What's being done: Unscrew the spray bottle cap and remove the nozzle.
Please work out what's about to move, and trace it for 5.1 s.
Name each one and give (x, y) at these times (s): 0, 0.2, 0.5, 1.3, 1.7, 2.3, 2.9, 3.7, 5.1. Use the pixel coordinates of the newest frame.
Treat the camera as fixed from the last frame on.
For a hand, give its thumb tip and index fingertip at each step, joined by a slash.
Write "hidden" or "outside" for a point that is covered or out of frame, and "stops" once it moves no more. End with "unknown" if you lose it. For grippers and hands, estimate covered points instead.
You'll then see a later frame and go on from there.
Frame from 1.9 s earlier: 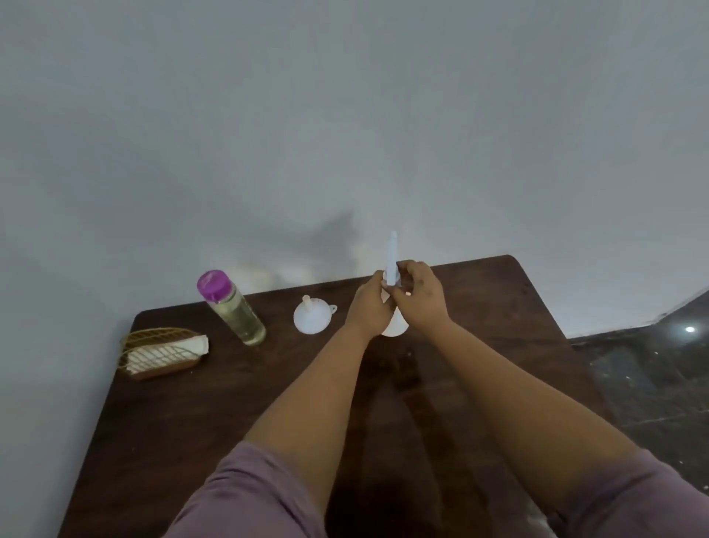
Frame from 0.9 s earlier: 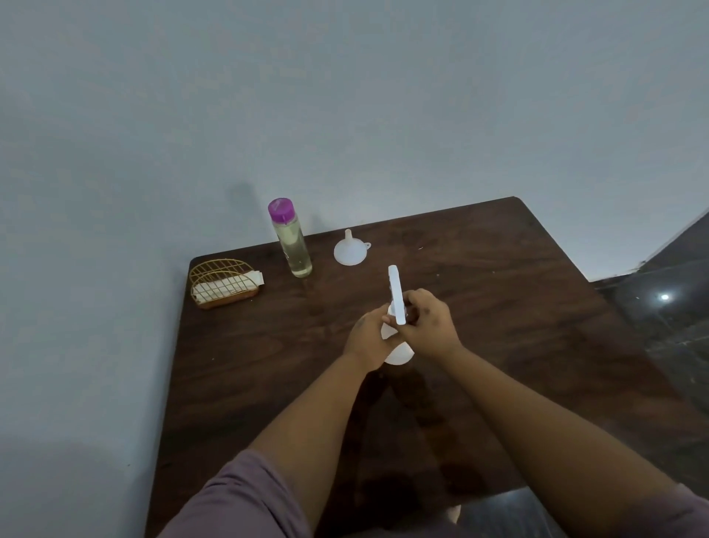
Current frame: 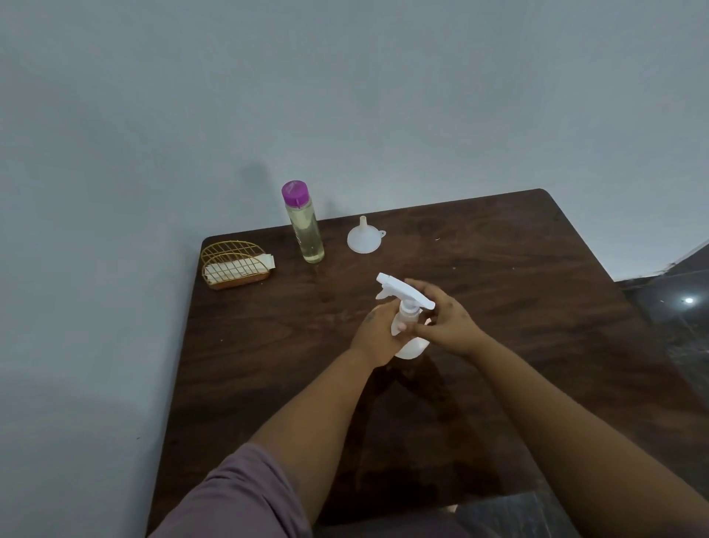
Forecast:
white spray bottle body: (410, 342) (410, 341) (409, 341) (408, 339) (410, 337) (408, 341) (411, 342) (412, 329) (413, 321)
white trigger spray nozzle with tube: (405, 295) (404, 296) (406, 294) (404, 293) (404, 294) (402, 291) (400, 297) (461, 209) (569, 321)
left hand: (419, 324)/(416, 310) (420, 326)/(414, 307) (418, 325)/(414, 312) (421, 322)/(415, 310) (420, 326)/(410, 306) (416, 325)/(414, 310) (420, 329)/(407, 308) (419, 333)/(403, 300) (443, 325)/(409, 297)
right hand: (400, 322)/(407, 290) (401, 315)/(409, 299) (395, 317)/(420, 294) (405, 312)/(419, 299) (421, 308)/(430, 297) (389, 318)/(412, 294) (396, 320)/(401, 296) (432, 247)/(445, 239) (549, 325)/(555, 321)

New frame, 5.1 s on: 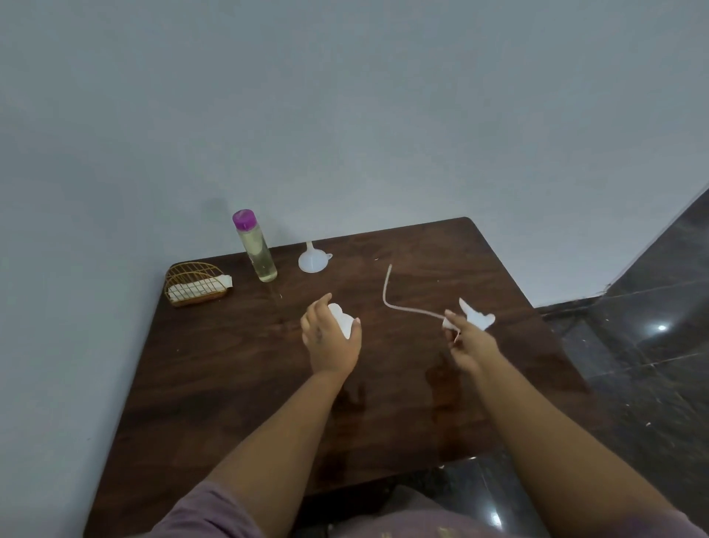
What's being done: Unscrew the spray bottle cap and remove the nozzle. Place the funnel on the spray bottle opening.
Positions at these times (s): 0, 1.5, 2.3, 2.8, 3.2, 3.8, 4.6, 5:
white trigger spray nozzle with tube: (472, 318) (456, 347) (424, 271) stops
white plastic funnel: (312, 260) (312, 260) (312, 260) (312, 260) (312, 260) (314, 259) (318, 250) (327, 268)
left hand: (355, 319)/(328, 297) (349, 332)/(314, 311) (308, 287)/(288, 278) (305, 266)/(292, 256) (303, 263)/(289, 261) (304, 258)/(301, 261) (302, 249)/(302, 253) (312, 262)/(316, 270)
right hand: (441, 316)/(449, 313) (413, 324)/(430, 327) (350, 263)/(346, 261) (341, 249)/(337, 246) (338, 254)/(334, 247) (333, 251)/(330, 248) (337, 249)/(335, 247) (343, 250)/(349, 260)

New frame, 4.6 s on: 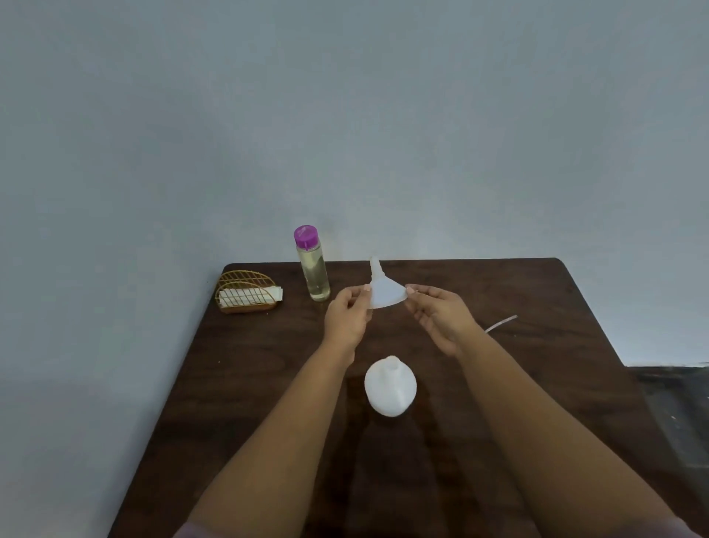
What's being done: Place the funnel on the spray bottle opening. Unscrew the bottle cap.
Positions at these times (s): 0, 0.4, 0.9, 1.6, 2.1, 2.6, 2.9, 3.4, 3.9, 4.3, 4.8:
white plastic funnel: (384, 289) (398, 325) (397, 328) (392, 340) (388, 349) (389, 353) (390, 359) stops
clear bottle of yellowish liquid: (315, 271) (315, 271) (315, 271) (315, 271) (315, 271) (315, 271) (315, 271) (315, 271) (315, 271) (314, 274) (302, 302)
purple bottle cap: (306, 236) (306, 236) (306, 236) (306, 236) (306, 236) (306, 236) (306, 236) (306, 236) (306, 236) (301, 235) (288, 268)
left hand: (366, 286)/(365, 288) (381, 315)/(381, 320) (366, 316)/(380, 321) (365, 332)/(370, 334) (365, 342)/(371, 347) (366, 343)/(366, 340) (358, 342)/(352, 334) (316, 299)/(298, 286) (316, 257)/(281, 228) (316, 251)/(309, 235) (306, 285)/(296, 268)
right hand: (408, 293)/(405, 289) (421, 307)/(425, 318) (427, 305)/(410, 309) (411, 316)/(405, 325) (406, 322)/(406, 330) (411, 325)/(412, 323) (419, 329)/(421, 326) (382, 294)/(394, 278) (310, 239)/(315, 208) (295, 236)/(294, 225) (284, 276)/(276, 251)

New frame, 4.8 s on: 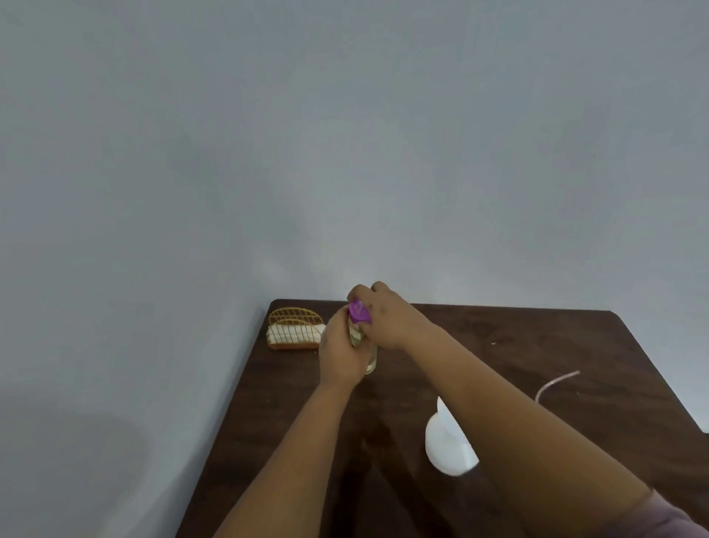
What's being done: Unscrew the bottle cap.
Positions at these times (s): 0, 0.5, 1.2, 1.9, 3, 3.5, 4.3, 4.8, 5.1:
clear bottle of yellowish liquid: (363, 345) (378, 496) (375, 495) (375, 491) (374, 491) (375, 488) (376, 487) (375, 486) (374, 492)
purple bottle cap: (359, 312) (365, 446) (366, 451) (366, 456) (364, 447) (366, 464) (364, 461) (364, 453) (364, 448)
left hand: (374, 330)/(364, 312) (385, 475)/(370, 446) (387, 463)/(386, 436) (389, 493)/(386, 455) (384, 491)/(392, 461) (386, 496)/(392, 460) (395, 509)/(374, 440) (399, 487)/(387, 443) (383, 488)/(389, 456)
right hand: (356, 321)/(348, 295) (363, 467)/(348, 422) (336, 444)/(368, 412) (348, 449)/(369, 433) (339, 444)/(374, 427) (388, 498)/(354, 438) (317, 491)/(349, 421) (361, 495)/(352, 447) (356, 443)/(374, 437)

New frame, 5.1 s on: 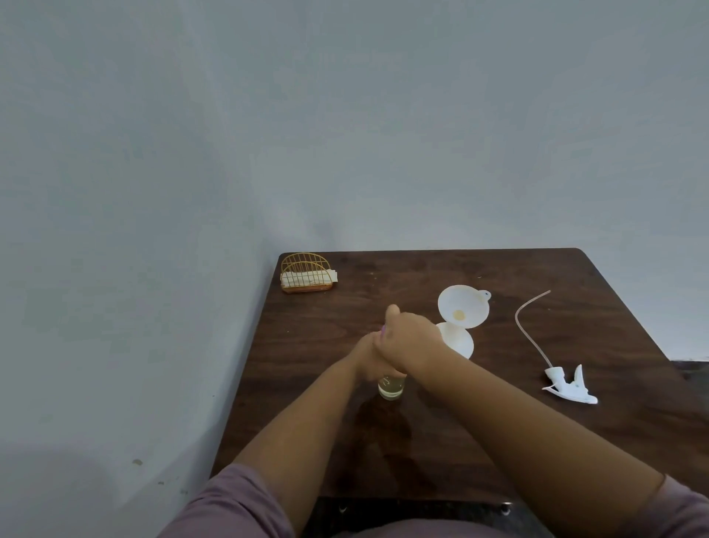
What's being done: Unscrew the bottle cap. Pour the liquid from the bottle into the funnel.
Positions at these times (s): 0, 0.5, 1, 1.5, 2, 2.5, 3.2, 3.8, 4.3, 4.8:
clear bottle of yellowish liquid: (390, 379) (390, 378) (391, 375) (390, 375) (391, 378) (390, 375) (395, 364) (392, 356) (395, 360) (397, 363)
purple bottle cap: (384, 331) (385, 329) (386, 327) (384, 326) (385, 330) (385, 333) (426, 338) (545, 404) (547, 412) (547, 412)
left hand: (398, 369)/(401, 349) (403, 373)/(409, 347) (398, 374)/(399, 359) (404, 373)/(401, 359) (397, 372)/(399, 354) (397, 374)/(400, 363) (420, 375)/(396, 337) (422, 384)/(373, 347) (415, 371)/(361, 340) (411, 360)/(385, 331)
right hand: (378, 327)/(391, 324) (358, 322)/(385, 308) (362, 333)/(382, 310) (369, 327)/(387, 309) (382, 335)/(386, 321) (384, 338)/(387, 322) (415, 353)/(420, 321) (530, 414)/(546, 393) (502, 411)/(513, 381) (399, 382)/(403, 334)

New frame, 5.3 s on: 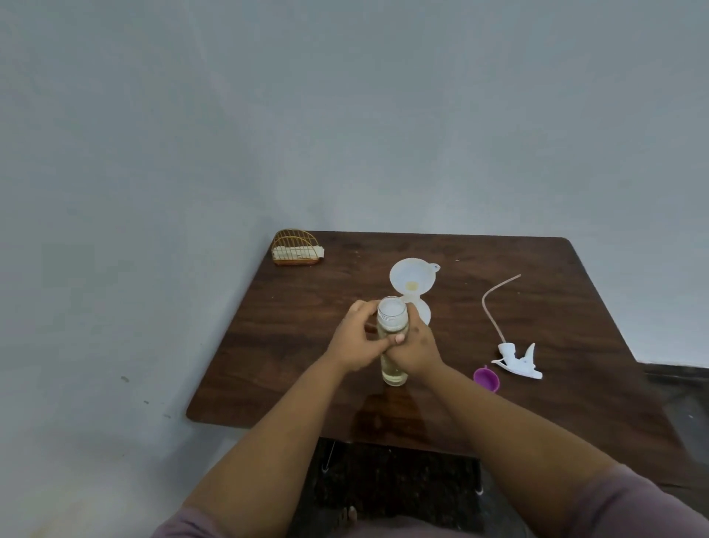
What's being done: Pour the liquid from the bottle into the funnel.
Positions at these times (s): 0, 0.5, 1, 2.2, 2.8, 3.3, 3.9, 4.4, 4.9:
clear bottle of yellowish liquid: (393, 341) (467, 321) (462, 261) (454, 252) stops
left hand: (403, 336)/(392, 301) (433, 325)/(407, 284) (424, 303)/(388, 256) (420, 296)/(407, 261) stops
right hand: (381, 339)/(391, 310) (446, 321)/(462, 295) (453, 277)/(451, 249) (427, 270)/(426, 244) (428, 268)/(426, 244) stops

